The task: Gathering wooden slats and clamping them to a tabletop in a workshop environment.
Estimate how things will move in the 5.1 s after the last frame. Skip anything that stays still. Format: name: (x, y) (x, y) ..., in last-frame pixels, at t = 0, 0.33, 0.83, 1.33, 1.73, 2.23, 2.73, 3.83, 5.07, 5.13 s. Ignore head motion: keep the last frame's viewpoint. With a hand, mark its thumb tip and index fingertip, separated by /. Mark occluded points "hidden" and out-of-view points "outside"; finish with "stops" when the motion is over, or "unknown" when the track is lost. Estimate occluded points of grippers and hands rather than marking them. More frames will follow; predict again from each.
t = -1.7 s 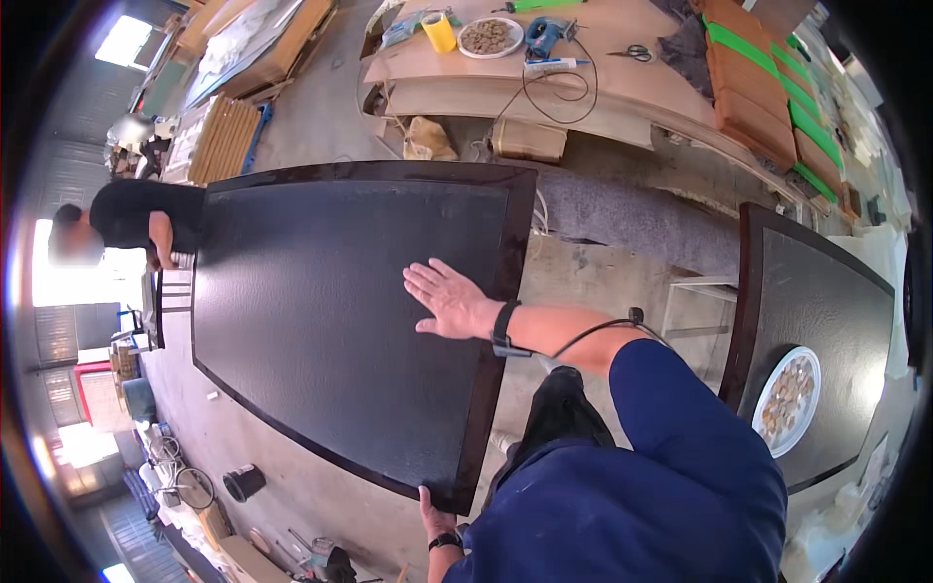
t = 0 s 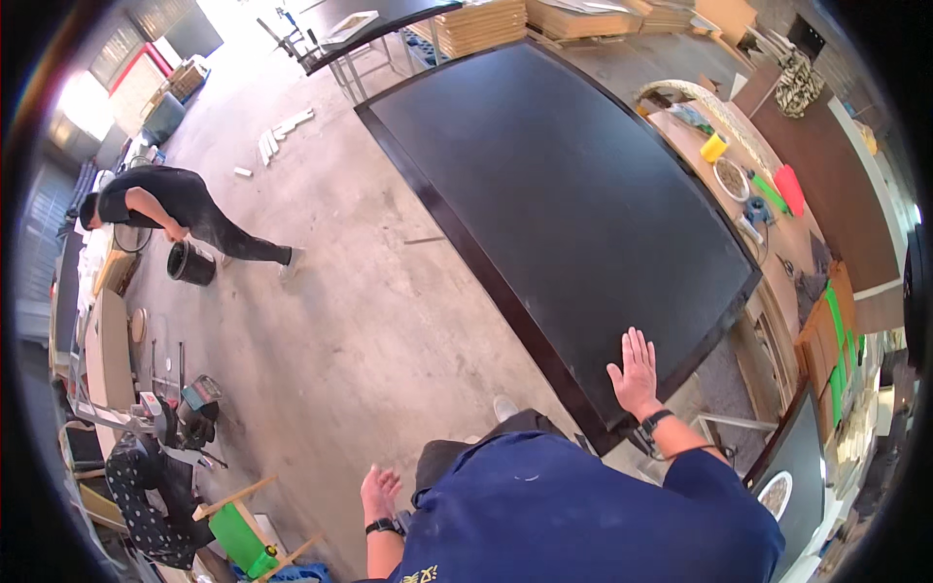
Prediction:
left hand: (374, 464)/(383, 466) (341, 444)/(352, 450) (304, 288)/(309, 295) (351, 144)/(345, 148) (393, 129)/(395, 130) (387, 123)/(391, 129) (303, 212)/(298, 223) (225, 298)/(232, 302) (186, 180)/(189, 184) (199, 174)/(201, 179)
right hand: (612, 365)/(629, 334) (576, 326)/(593, 296) (519, 253)/(542, 231) (498, 198)/(523, 181) (548, 210)/(582, 211) (496, 150)/(522, 144) (462, 154)/(475, 134) (376, 248)/(393, 255) (283, 177)/(290, 181) (285, 163)/(295, 162)

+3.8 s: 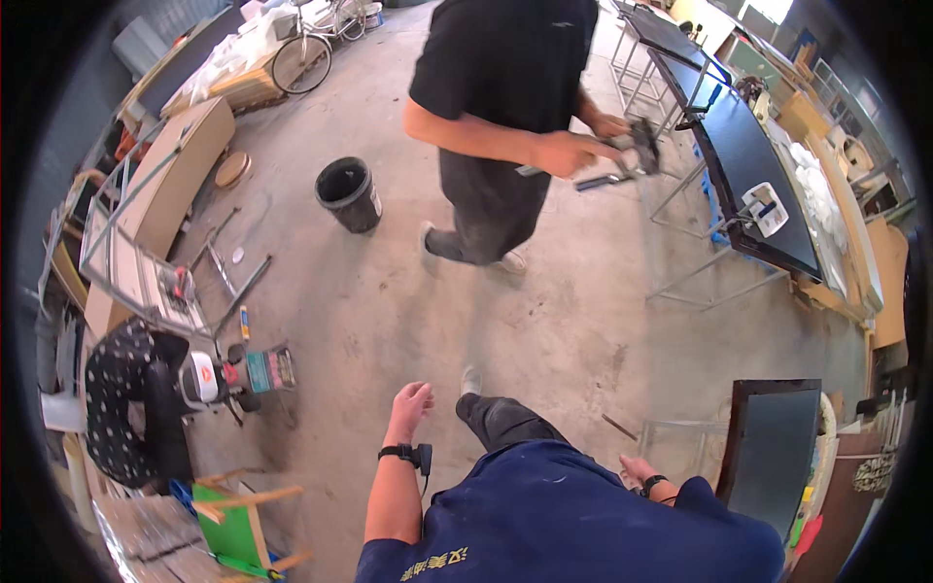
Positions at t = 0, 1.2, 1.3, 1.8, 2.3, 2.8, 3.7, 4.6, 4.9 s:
bundle of wooden slats: hidden (567, 137) (567, 137) (567, 137) (567, 137) (546, 138) (547, 129) (592, 175) (672, 289)
long wooden slat: hidden (570, 135) (570, 135) (570, 135) (570, 135) (562, 150) (556, 132) (570, 212) (613, 316)
short wooden slat: hidden (573, 144) (573, 144) (573, 144) (573, 144) (558, 159) (552, 132) (599, 217) (633, 294)
left hand: (428, 384)/(429, 386) (429, 98)/(427, 105) (448, 105)/(445, 113) (476, 135)/(469, 143) (473, 163)/(462, 166) (541, 164)/(537, 167) (544, 150)/(544, 159) (570, 183)/(572, 194) (641, 278)/(652, 294)
right hand: (616, 456)/(618, 463) (569, 251)/(571, 262) (580, 232)/(587, 239) (579, 139)/(587, 142) (576, 161)/(582, 145) (560, 173)/(573, 173) (551, 138)/(549, 150) (550, 194)/(547, 200) (595, 279)/(594, 291)

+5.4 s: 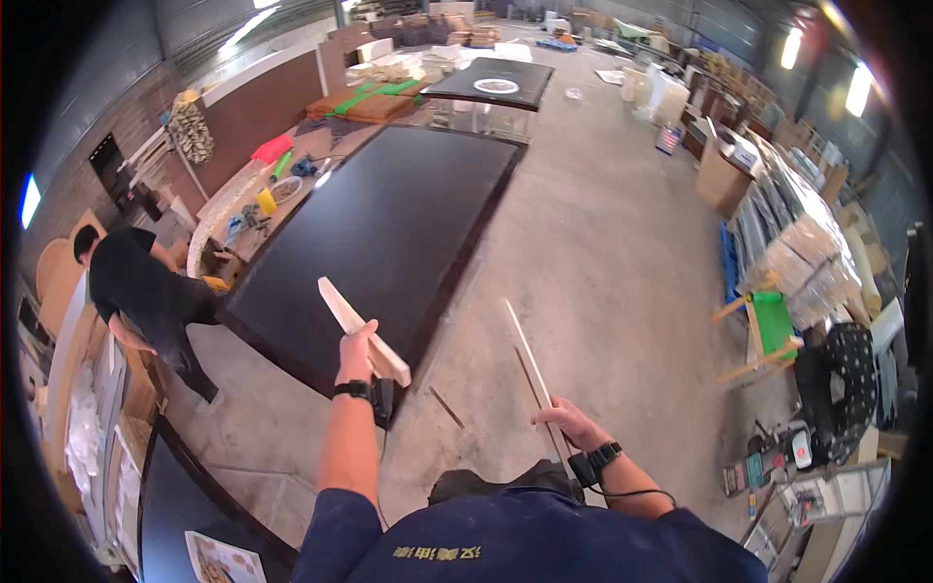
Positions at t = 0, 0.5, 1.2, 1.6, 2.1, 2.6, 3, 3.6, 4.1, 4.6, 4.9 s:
bundle of wooden slats: (363, 332) (353, 287) (359, 269) stops
long wooden slat: (538, 386) (423, 226) (409, 195) stops
short wooden slat: (531, 388) (431, 244) (417, 214) stops
metal F-clamp with blue handle: hidden hidden hidden hidden hidden hidden outside outside (716, 502) (684, 406) (652, 347)
left hand: (376, 322)/(374, 325) (366, 281)/(349, 291) (530, 524)/(513, 515) outside (709, 570)/(706, 567) outside outside outside (729, 517)/(720, 524) (688, 426)/(696, 424) (666, 362)/(674, 361)
right hand: (536, 418)/(534, 413) (429, 243)/(433, 245) (445, 374)/(428, 371) (535, 514)/(520, 518) outside (597, 565)/(594, 555) (661, 575)/(656, 563) outside (724, 509)/(717, 517) (693, 417)/(682, 402) (659, 348)/(651, 327)

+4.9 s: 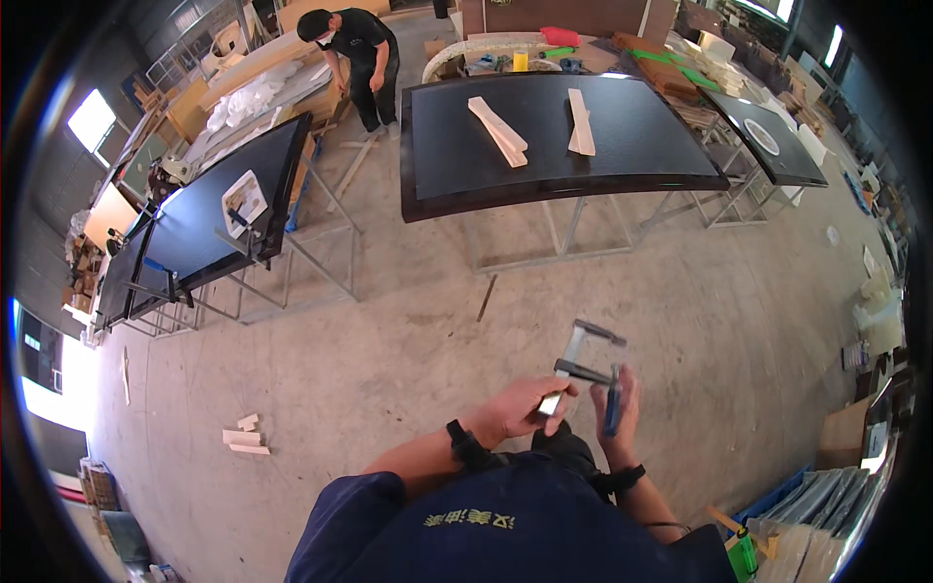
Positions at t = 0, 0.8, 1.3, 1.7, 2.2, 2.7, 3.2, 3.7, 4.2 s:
metal F-clamp with blue handle: (583, 372) (670, 256) (637, 206) (648, 197) (665, 205) (685, 233) (723, 255) (744, 266) (725, 242)
left hand: (565, 381)/(574, 397) (650, 282)/(645, 295) (583, 205)/(588, 217) (460, 218)/(433, 206) (431, 219)/(399, 217) (602, 228)/(598, 196) (624, 214)/(619, 186) (685, 202)/(689, 182) (580, 162)/(559, 142)
right hand: (594, 391)/(612, 373) (662, 265)/(669, 246) (641, 195)/(627, 198) (658, 191)/(644, 196) (676, 200)/(660, 204) (692, 230)/(680, 233) (731, 252)/(718, 255) (749, 264)/(739, 266) (729, 239)/(719, 243)

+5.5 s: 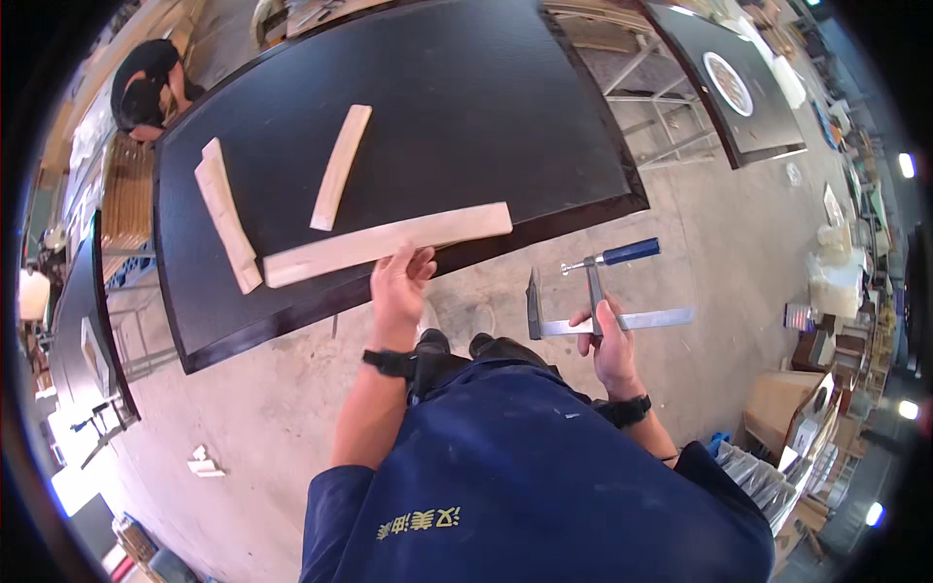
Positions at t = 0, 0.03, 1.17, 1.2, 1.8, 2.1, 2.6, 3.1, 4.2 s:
long wooden slat: (388, 242) (404, 239) (406, 232) (406, 232) (420, 233) (429, 229) (440, 233) stops
short wooden slat: (340, 166) (340, 166) (340, 166) (340, 166) (340, 166) (340, 166) (340, 166) (278, 242) hidden
metal F-clamp with blue handle: (598, 299) (605, 302) (638, 365) (638, 365) (604, 317) (605, 314) (600, 315) (583, 307) (537, 299)
left hand: (405, 243)/(408, 245) (413, 239)/(417, 240) (580, 214)/(595, 189) (581, 213)/(595, 189) (469, 234)/(459, 203) (478, 230)/(467, 197) (439, 189)/(410, 165) (287, 247)/(287, 242) (408, 251)/(426, 232)
right hand: (606, 302)/(585, 304) (611, 306)/(590, 308) (639, 371)/(623, 368) (639, 370)/(624, 367) (614, 317)/(596, 311) (614, 313)/(598, 308) (608, 318)/(593, 316) (589, 312)/(573, 312) (538, 312)/(531, 290)

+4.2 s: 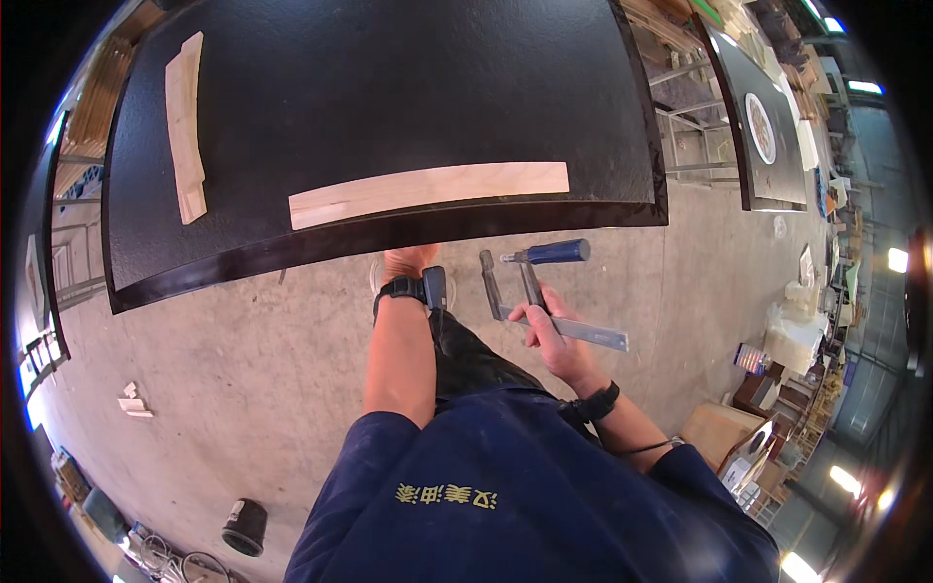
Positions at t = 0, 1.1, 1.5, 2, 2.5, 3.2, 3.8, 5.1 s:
metal F-clamp with blue handle: (536, 294) (477, 253) (476, 240) (472, 233) (474, 237) (474, 237) (470, 227) (463, 226)
left hand: (389, 202)/(416, 185) (405, 206)/(442, 200) (400, 204)/(431, 196) (393, 211)/(421, 198) (391, 206)/(423, 194) (386, 212)/(417, 200) (403, 208)/(433, 195) (401, 204)/(430, 188)
right hand: (533, 308)/(527, 281) (472, 272)/(481, 236) (472, 264)/(483, 226) (459, 258)/(470, 217) (510, 197)/(508, 151) (496, 194)/(492, 150) (463, 246)/(475, 207) (491, 183)/(484, 160)

